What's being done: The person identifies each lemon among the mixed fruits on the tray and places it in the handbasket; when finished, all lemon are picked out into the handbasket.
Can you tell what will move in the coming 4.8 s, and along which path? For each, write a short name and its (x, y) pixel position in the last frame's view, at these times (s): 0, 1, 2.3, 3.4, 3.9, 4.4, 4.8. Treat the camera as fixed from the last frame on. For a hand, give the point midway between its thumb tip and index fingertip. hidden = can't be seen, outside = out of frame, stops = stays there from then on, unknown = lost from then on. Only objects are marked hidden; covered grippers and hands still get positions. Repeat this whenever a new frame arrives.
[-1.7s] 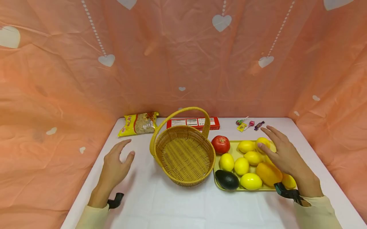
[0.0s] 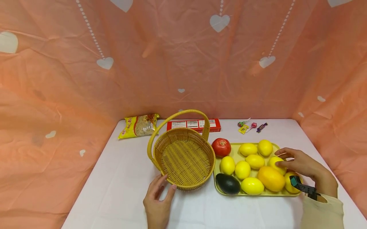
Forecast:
yellow lemon: (277, 165) (281, 166) (212, 161) (174, 174) stops
right hand: (274, 160) (279, 161) (215, 159) (219, 152) (261, 148) (280, 169) (292, 182)

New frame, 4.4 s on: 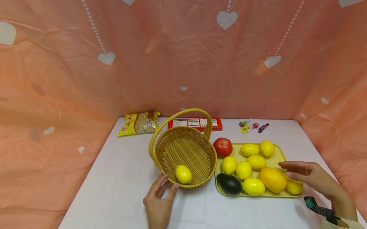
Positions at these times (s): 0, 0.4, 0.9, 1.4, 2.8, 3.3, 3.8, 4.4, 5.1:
yellow lemon: (294, 184) (295, 187) (300, 185) (274, 161) (197, 174) (193, 177) (190, 173) stops
right hand: (282, 170) (293, 183) (300, 181) (273, 159) (193, 173) (189, 169) (230, 147) (271, 141) (266, 150)

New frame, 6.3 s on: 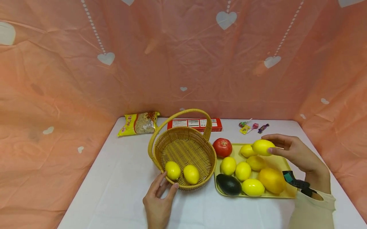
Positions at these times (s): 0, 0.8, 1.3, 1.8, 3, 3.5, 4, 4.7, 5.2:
yellow lemon: (263, 147) (211, 167) (202, 172) (188, 178) (175, 171) stops
yellow lemon: (248, 151) (248, 151) (248, 151) (248, 151) (248, 151) (248, 149) (249, 145) (224, 151) (205, 166)
right hand: (263, 145) (208, 165) (196, 171) (187, 172) (250, 144) (248, 149) (248, 143) (225, 149) (204, 163)

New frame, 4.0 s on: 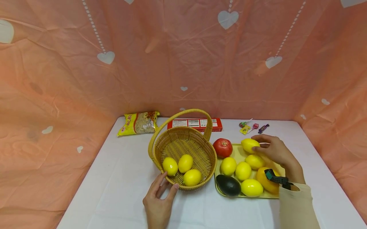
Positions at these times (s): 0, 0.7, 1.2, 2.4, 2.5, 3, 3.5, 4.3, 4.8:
yellow lemon: (250, 146) (224, 151) (206, 166) (199, 167) (194, 162) stops
yellow lemon: (255, 162) (255, 162) (255, 162) (255, 162) (255, 162) (255, 162) (255, 162) (257, 156) (235, 151)
right hand: (249, 143) (225, 149) (205, 164) (195, 164) (202, 159) (239, 144) (254, 153) (257, 154) (236, 149)

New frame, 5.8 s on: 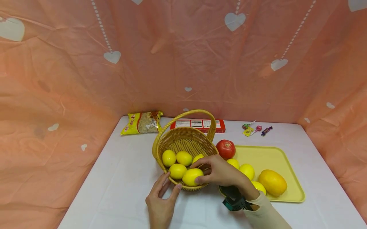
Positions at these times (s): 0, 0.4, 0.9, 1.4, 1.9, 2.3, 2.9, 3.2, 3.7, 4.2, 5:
yellow lemon: (193, 177) (183, 176) (197, 178) stops
yellow lemon: (247, 172) (247, 172) (247, 172) (247, 172) (247, 172) (247, 174) (247, 162) (234, 159) (216, 162) (210, 165) (197, 176)
right hand: (190, 175) (182, 174) (198, 162) (212, 158) (235, 162) (243, 172) (244, 159) (233, 156) (214, 160) (205, 165) (194, 166)

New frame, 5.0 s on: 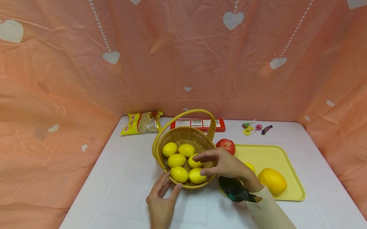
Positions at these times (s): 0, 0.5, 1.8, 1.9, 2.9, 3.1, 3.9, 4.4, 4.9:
yellow lemon: (234, 169) (234, 169) (244, 169) (244, 165) (215, 163) (212, 165) (207, 167) (200, 172) (201, 176)
right hand: (194, 166) (221, 151) (241, 167) (242, 163) (213, 160) (208, 163) (202, 168) (194, 172) (195, 163)

